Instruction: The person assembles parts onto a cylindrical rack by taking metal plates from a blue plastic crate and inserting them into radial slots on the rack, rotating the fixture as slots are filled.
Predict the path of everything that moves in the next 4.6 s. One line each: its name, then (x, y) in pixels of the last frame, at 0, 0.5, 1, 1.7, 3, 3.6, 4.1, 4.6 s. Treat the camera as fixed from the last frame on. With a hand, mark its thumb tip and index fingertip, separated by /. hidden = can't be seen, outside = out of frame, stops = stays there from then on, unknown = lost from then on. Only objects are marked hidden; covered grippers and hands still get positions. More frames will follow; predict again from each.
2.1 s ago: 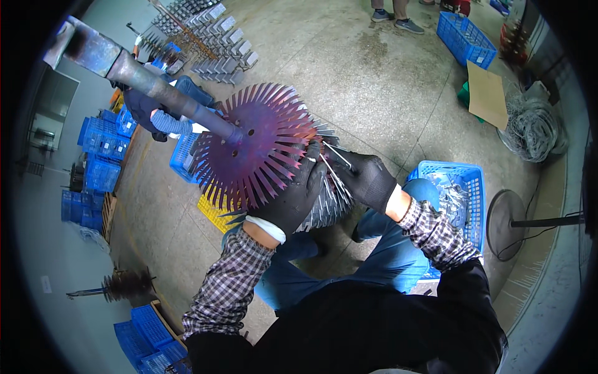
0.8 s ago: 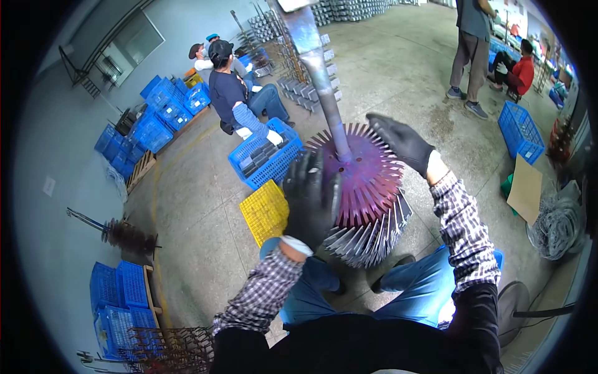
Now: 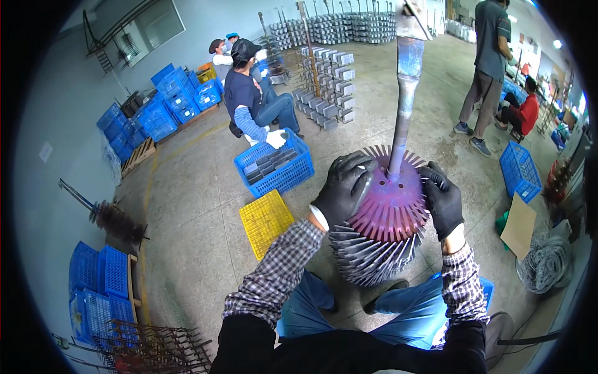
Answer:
purple cylindrical slotted rack: (385, 201) (384, 209) (359, 199) (359, 209) (375, 197) stops
notched metal plate: hidden hidden hidden hidden (428, 283) (452, 285) (435, 332) (421, 258)
notched metal plate: hidden hidden hidden hidden (420, 282) (413, 297) (416, 326) (370, 300)
left hand: (370, 176)/(377, 163) (372, 179)/(382, 169) (302, 158)/(316, 140) (295, 161)/(304, 142) (407, 283)/(409, 272) (389, 300)/(405, 289) (402, 306)/(418, 312) (359, 297)/(374, 287)
right hand: (428, 184)/(423, 172) (504, 228)/(501, 217) (445, 341)/(448, 340) (414, 345)/(416, 346) (441, 288)/(430, 291) (455, 296)/(448, 287) (422, 330)/(425, 306) (417, 272)/(414, 280)

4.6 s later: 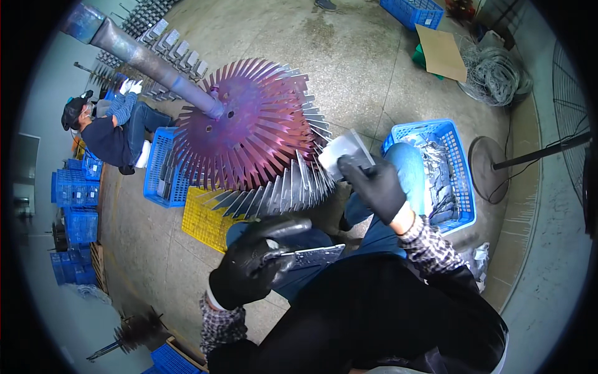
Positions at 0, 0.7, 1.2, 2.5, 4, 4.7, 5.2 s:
notched metal plate: (345, 155) (325, 160) (323, 159) (322, 153) (323, 150) hidden hidden
notched metal plate: (310, 257) (302, 251) (302, 244) (323, 208) (332, 215) (324, 185) (339, 179)
left hand: (295, 265)/(304, 240) (283, 254)/(287, 242) (283, 246)/(283, 237) (309, 193)/(300, 188) (320, 187)/(306, 192) (290, 187)/(301, 157) (309, 199)/(316, 163)
right hand: (351, 174)/(355, 182) (326, 171)/(337, 171) (321, 172)/(328, 164) (323, 182)/(319, 164) (326, 180)/(311, 156) (378, 183)/(377, 144) (368, 214)/(355, 178)

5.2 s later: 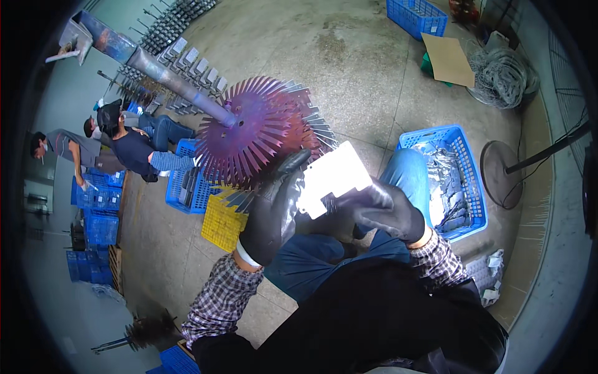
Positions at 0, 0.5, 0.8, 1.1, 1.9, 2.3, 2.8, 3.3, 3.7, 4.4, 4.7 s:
purple cylindrical slotted rack: (257, 136) (257, 136) (257, 136) (257, 136) (258, 135) (257, 136) (258, 136) (266, 146) (271, 149) (269, 154) (258, 148)
notched metal plate: (335, 178) (363, 151) (332, 152) (329, 154) (327, 152) (325, 151) (322, 151) hidden hidden hidden hidden
notched metal plate: hidden hidden hidden hidden hidden hidden hidden hidden hidden (428, 212) (448, 187)
left hand: (308, 195)/(313, 164) (316, 205)/(316, 171) (299, 197)/(293, 161) (301, 193)/(291, 156) (306, 165)/(294, 135) (310, 162)/(301, 139) (317, 161)/(302, 135) (291, 173)/(295, 146) (271, 179)/(275, 155) (262, 193)/(273, 171) (282, 208)/(288, 176)
right hand: (362, 209)/(350, 177) (364, 161)/(360, 157) (333, 161)/(335, 158) (331, 164)/(333, 160) (325, 166)/(326, 157) (328, 165)/(325, 152) (331, 168)/(321, 146) (396, 133)/(391, 117) (440, 215)/(445, 202) (431, 215)/(436, 208) (451, 187)/(449, 186)

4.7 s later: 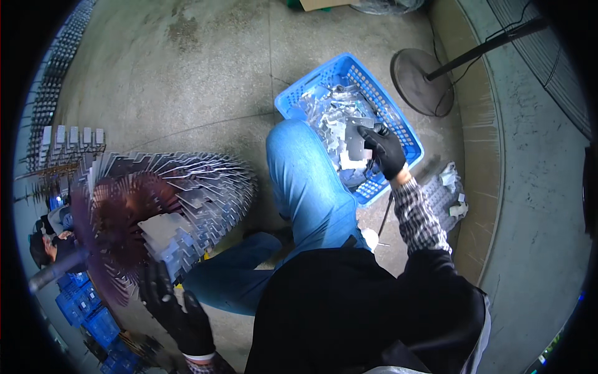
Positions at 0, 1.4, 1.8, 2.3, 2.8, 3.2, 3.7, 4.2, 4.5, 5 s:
purple cylindrical slotted rack: (140, 215) (140, 215) (140, 215) (135, 216) (134, 211) (135, 210) (136, 206) (152, 206) (151, 214) (152, 214)
notched metal plate: (359, 139) (186, 187) (184, 194) (179, 195) (174, 193) (174, 196) (173, 202) hidden hidden hidden
left hand: (177, 294)/(160, 266) (196, 292)/(167, 271) (186, 281)/(158, 255) (171, 245)/(138, 222) (165, 226)/(140, 209) (171, 222)/(145, 206) (174, 227)/(157, 207) (148, 252)/(138, 227) (151, 256)/(139, 229) (158, 261)/(142, 232)
right hand: (363, 138)/(361, 137) (192, 197)/(191, 182) (189, 206)/(192, 192) (186, 207)/(181, 194) (184, 206)/(175, 191) (184, 207)/(171, 192) (193, 209)/(179, 195) (378, 139)/(379, 130) (369, 164)/(371, 165) (376, 139)/(375, 139)

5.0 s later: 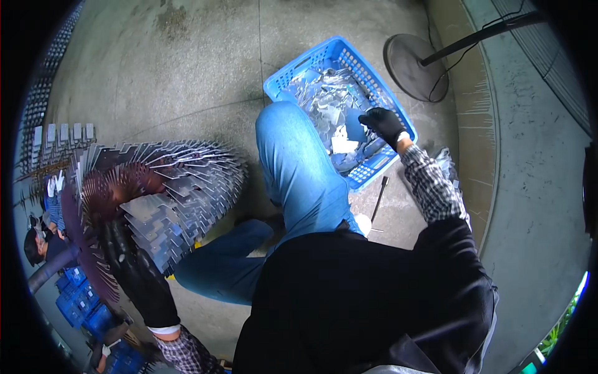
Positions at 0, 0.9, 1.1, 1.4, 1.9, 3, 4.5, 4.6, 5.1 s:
purple cylindrical slotted rack: (138, 208) (117, 222) (117, 222) (117, 222) (117, 222) (109, 228) stops
notched metal plate: (355, 124) (198, 231) (209, 246) (169, 170) (160, 178) (153, 177) (151, 175) (150, 177) (151, 173)
left hand: (145, 255)/(127, 225) (203, 259)/(213, 252) (196, 258)/(215, 254) (174, 284)/(165, 263) (170, 272)/(145, 243) (138, 218)/(119, 199) (151, 208)/(141, 195) (155, 208)/(145, 193) (158, 206)/(146, 188)
right hand: (364, 122)/(364, 123) (235, 230)/(202, 214) (228, 235)/(188, 223) (178, 180)/(179, 170) (164, 185)/(171, 179) (165, 187)/(152, 175) (167, 182)/(150, 176) stops

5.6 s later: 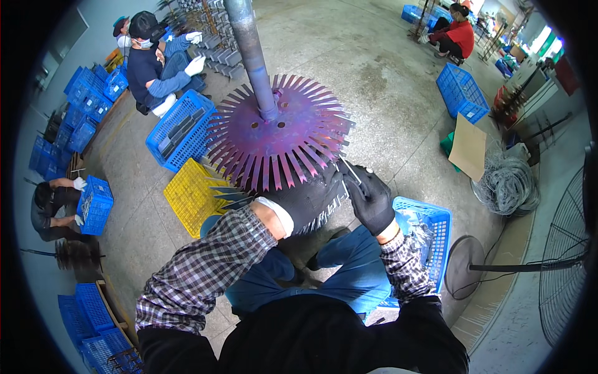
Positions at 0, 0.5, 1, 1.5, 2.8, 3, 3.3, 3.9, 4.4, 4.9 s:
purple cylindrical slotted rack: (278, 138) (279, 137) (292, 153) (290, 155) (291, 156) (304, 155) (288, 146) stops
notched metal plate: (351, 171) (337, 171) hidden hidden hidden hidden hidden hidden hidden hidden
notched metal plate: hidden hidden hidden hidden (405, 271) (434, 257) (393, 228) (385, 226) (377, 177) (341, 163)
notched metal plate: hidden hidden hidden hidden (403, 272) (430, 258) (378, 241) (363, 258) (333, 258) (324, 248)
left hand: (331, 184)/(337, 169) (323, 179)/(329, 155) (291, 178)/(310, 162) (285, 172)/(295, 150) (289, 174)/(307, 150) (296, 201)/(321, 171) (350, 253)/(356, 227) (341, 263)/(355, 247) (319, 261)/(339, 225) (309, 254)/(328, 203)
right hand: (352, 184)/(347, 167) (341, 188)/(339, 163) (445, 211)/(446, 203) (384, 279)/(388, 270) (418, 269)/(414, 272) (443, 256)/(435, 259) (413, 222)/(400, 229) (391, 238)/(391, 218) (383, 185)/(378, 178) (344, 174)/(345, 169)

